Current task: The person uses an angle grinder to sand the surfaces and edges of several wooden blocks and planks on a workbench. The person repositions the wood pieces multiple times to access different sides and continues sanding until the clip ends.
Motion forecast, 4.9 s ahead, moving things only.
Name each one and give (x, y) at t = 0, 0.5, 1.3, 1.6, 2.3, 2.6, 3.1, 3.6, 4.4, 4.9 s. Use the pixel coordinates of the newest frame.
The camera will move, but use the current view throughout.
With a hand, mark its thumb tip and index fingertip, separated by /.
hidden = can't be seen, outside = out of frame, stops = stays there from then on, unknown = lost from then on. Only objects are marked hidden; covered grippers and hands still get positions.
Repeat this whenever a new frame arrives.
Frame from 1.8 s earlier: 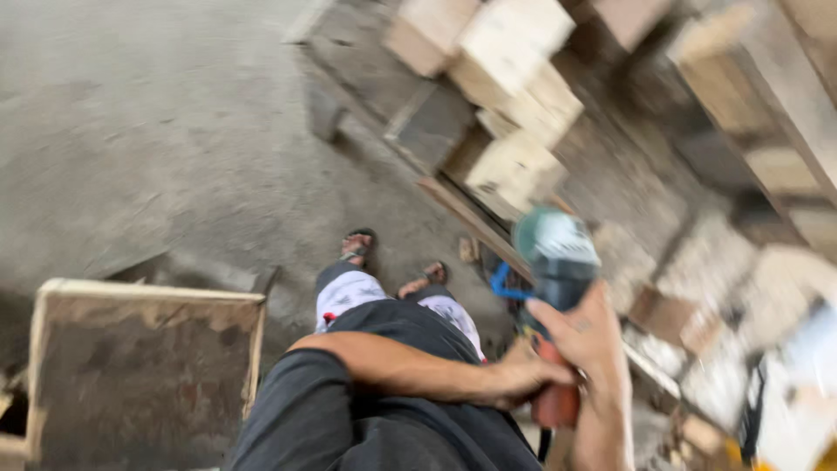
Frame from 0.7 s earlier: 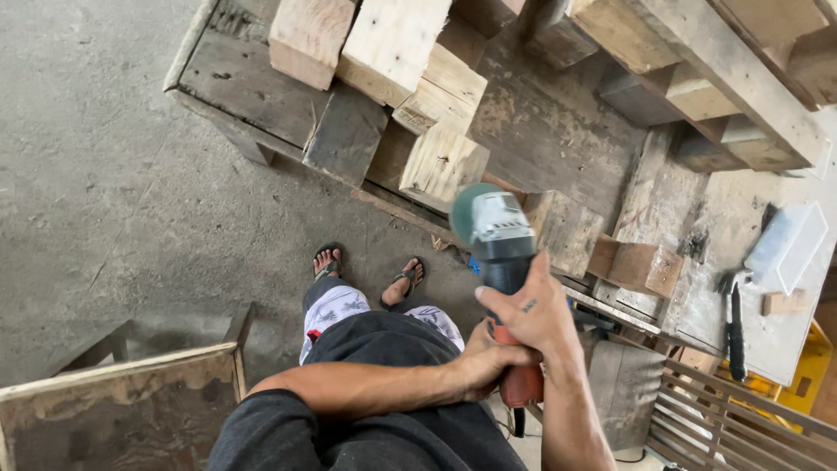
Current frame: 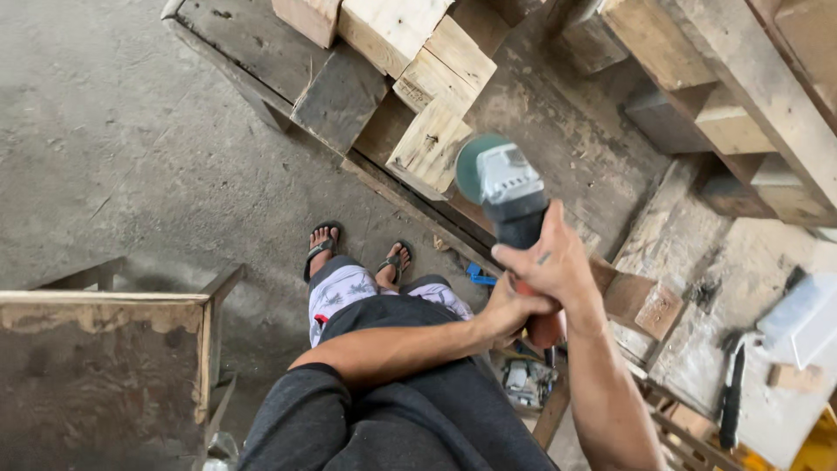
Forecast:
orange and black angle grinder: (522, 235) (514, 212) (516, 220) (537, 216) (526, 235) (519, 252) (519, 242) (521, 256) (535, 246) (533, 229)
left hand: (553, 304)/(554, 272) (552, 281)/(550, 241) (558, 290)/(555, 245) (567, 291)/(567, 261) (544, 313)/(546, 287) (536, 327)/(540, 298) (537, 320)/(541, 297) (549, 327)/(553, 294) (557, 310)/(566, 280) (549, 308)/(558, 282)
right hand: (500, 249)/(544, 212) (494, 234)/(530, 193) (496, 243)/(532, 199) (513, 236)/(553, 204) (504, 248)/(544, 217) (496, 265)/(534, 224) (497, 256)/(536, 217) (497, 263)/(535, 217) (511, 244)/(555, 213) (502, 239)/(552, 217)

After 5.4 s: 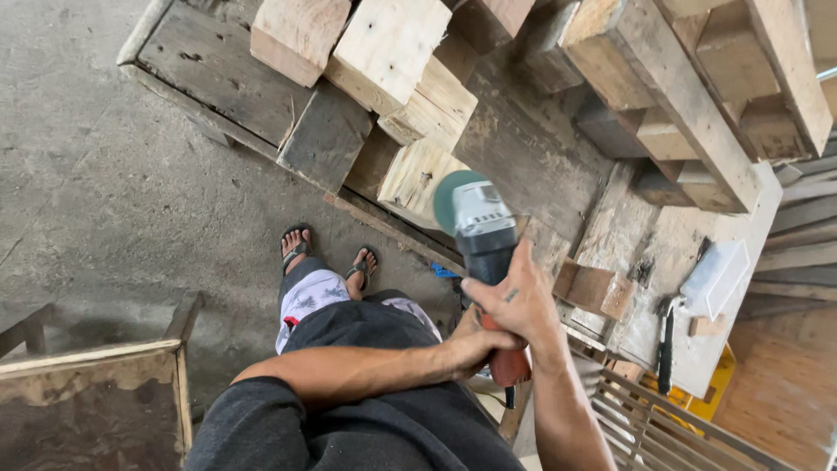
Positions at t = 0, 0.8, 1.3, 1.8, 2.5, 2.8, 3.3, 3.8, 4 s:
orange and black angle grinder: (492, 272) (480, 259) (472, 265) (533, 351) (486, 352) (502, 368) (483, 370) (470, 362) (482, 371)
left hand: (523, 340)/(527, 311) (503, 325)/(508, 296) (494, 329)/(501, 300) (528, 415)/(533, 386) (478, 426)/(493, 389) (487, 438)/(498, 408) (465, 448)/(480, 412) (451, 443)/(469, 412) (461, 447)/(477, 420)
right hand: (475, 279)/(516, 248) (457, 265)/(502, 239) (451, 272)/(491, 243) (520, 351)/(559, 337) (476, 357)/(526, 326) (486, 362)/(539, 345) (467, 366)/(522, 345) (455, 362)/(510, 341) (468, 367)/(516, 356)

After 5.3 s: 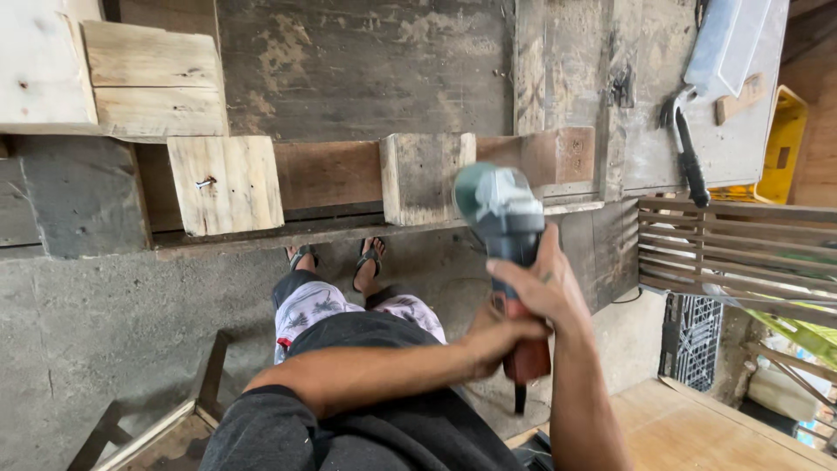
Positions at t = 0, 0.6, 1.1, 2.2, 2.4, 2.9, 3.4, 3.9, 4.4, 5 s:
orange and black angle grinder: (514, 264) (515, 270) (515, 296) (479, 209) (509, 200) (497, 202) (493, 213) (470, 219) (472, 235) (484, 220)
left hand: (544, 331)/(535, 300) (545, 336)/(542, 312) (550, 365)/(545, 339) (511, 274)/(516, 246) (527, 261)/(531, 245) (525, 262)/(532, 241) (516, 277)/(523, 252) (499, 283)/(506, 255) (499, 298)/(508, 263) (510, 281)/(515, 255)
right hand: (493, 264)/(535, 231) (494, 270)/(537, 235) (486, 299)/(529, 252) (459, 214)/(507, 169) (478, 202)/(532, 171) (471, 202)/(520, 166) (465, 217)/(514, 180) (448, 224)/(493, 182) (452, 243)/(502, 192) (461, 227)/(507, 190)

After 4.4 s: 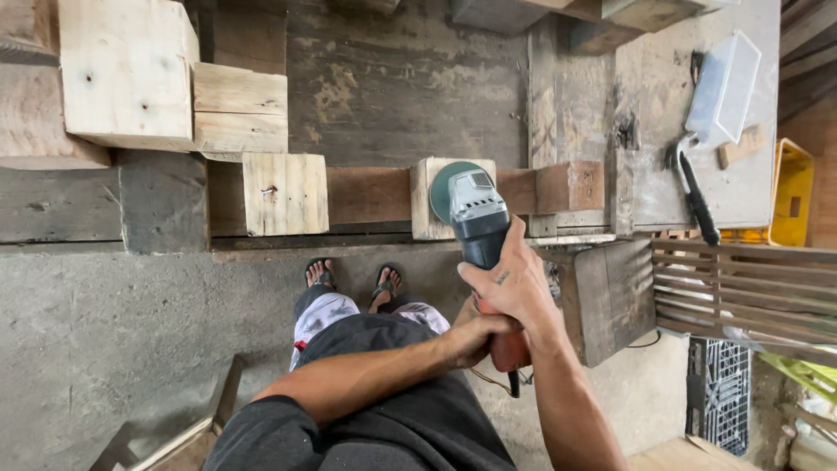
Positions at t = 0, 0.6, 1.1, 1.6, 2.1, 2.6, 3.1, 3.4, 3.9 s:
orange and black angle grinder: (488, 259) (499, 245) (518, 235) (502, 234) (492, 241) (506, 249) (516, 222) (504, 228) (528, 221)
left hand: (515, 320)/(522, 288) (524, 305)/(529, 280) (531, 298)/(535, 280) (529, 293)/(535, 269) (527, 299)/(532, 272) (541, 305)/(543, 275) (551, 270)/(545, 248) (547, 275)/(542, 245) (564, 267)/(557, 244)
right hand: (470, 266)/(516, 220) (478, 250)/(521, 217) (489, 238)/(537, 212) (482, 240)/(524, 203) (473, 249)/(516, 207) (489, 261)/(522, 215) (490, 235)/(522, 190) (489, 244)/(513, 195) (506, 235)/(536, 191)

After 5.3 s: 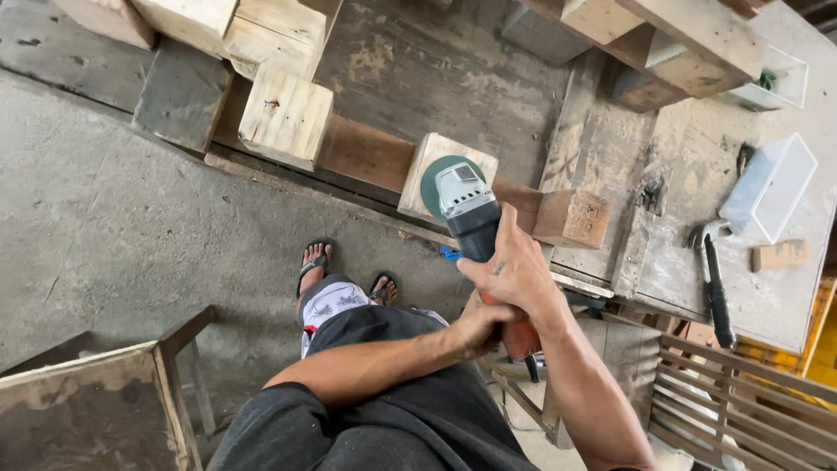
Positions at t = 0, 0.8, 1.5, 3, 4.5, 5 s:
orange and black angle grinder: (485, 253) (514, 296) (495, 291) (517, 300) (439, 314) (456, 257)
left hand: (521, 308)/(530, 273) (522, 366)/(527, 338) (501, 363)/(508, 345) (507, 385)/(532, 357) (447, 376)/(444, 351) (474, 313)/(469, 295)
right hand: (469, 257)/(508, 207) (489, 291)/(545, 265) (473, 284)/(522, 277) (482, 298)/(550, 270) (428, 325)/(464, 276) (444, 257)/(471, 217)

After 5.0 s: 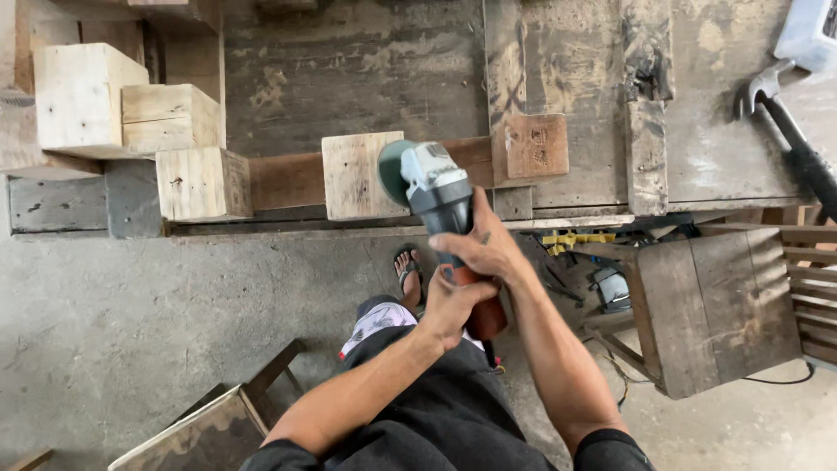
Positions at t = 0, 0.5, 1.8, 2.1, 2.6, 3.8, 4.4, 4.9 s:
orange and black angle grinder: (452, 235) (473, 275) (624, 223) (637, 230) (641, 213) (651, 218) (624, 130) (660, 120)
left hand: (492, 285)/(483, 267) (521, 329)/(511, 308) (662, 298)/(661, 256) (672, 308)/(674, 276) (678, 288)/(676, 255) (736, 302)/(754, 264) (713, 165)/(743, 138) (729, 176)/(749, 162)
right hand: (434, 241)/(456, 188) (460, 289)/(471, 227) (590, 237)/(642, 178) (596, 242)/(652, 187) (602, 219)/(662, 174) (614, 237)/(647, 159) (601, 149)/(629, 74) (624, 140)/(675, 75)

